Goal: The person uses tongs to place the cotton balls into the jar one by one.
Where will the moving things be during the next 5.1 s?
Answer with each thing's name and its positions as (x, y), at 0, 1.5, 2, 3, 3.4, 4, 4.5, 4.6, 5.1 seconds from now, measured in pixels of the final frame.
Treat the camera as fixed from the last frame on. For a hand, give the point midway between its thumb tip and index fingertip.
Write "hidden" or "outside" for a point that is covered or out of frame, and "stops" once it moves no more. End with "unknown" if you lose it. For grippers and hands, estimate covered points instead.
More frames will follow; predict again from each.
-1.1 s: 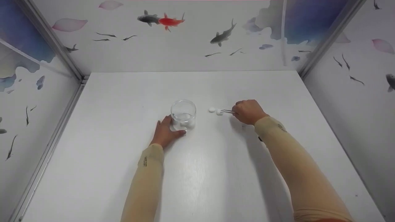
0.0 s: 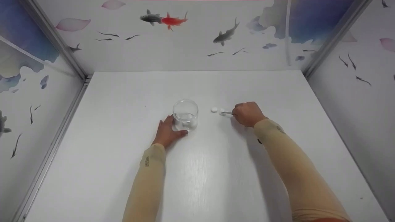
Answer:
metal tongs: (230, 113) (200, 110) (201, 109) (228, 109) (225, 109) (223, 110) (223, 110) (223, 110) (222, 107)
white cotton ball: (223, 112) (190, 109) hidden hidden hidden hidden hidden hidden hidden
right hand: (237, 115) (208, 112) (209, 111) (235, 111) (233, 111) (229, 113) (232, 112) stops

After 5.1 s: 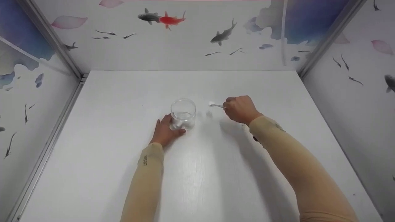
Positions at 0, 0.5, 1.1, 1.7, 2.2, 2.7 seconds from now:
metal tongs: (220, 106) (207, 105) (199, 110) (216, 107) (219, 117) (215, 120)
white cotton ball: (211, 104) (197, 103) (187, 111) (180, 114) stops
right hand: (228, 109) (215, 108) (208, 112) (223, 111) (226, 121) (222, 122)

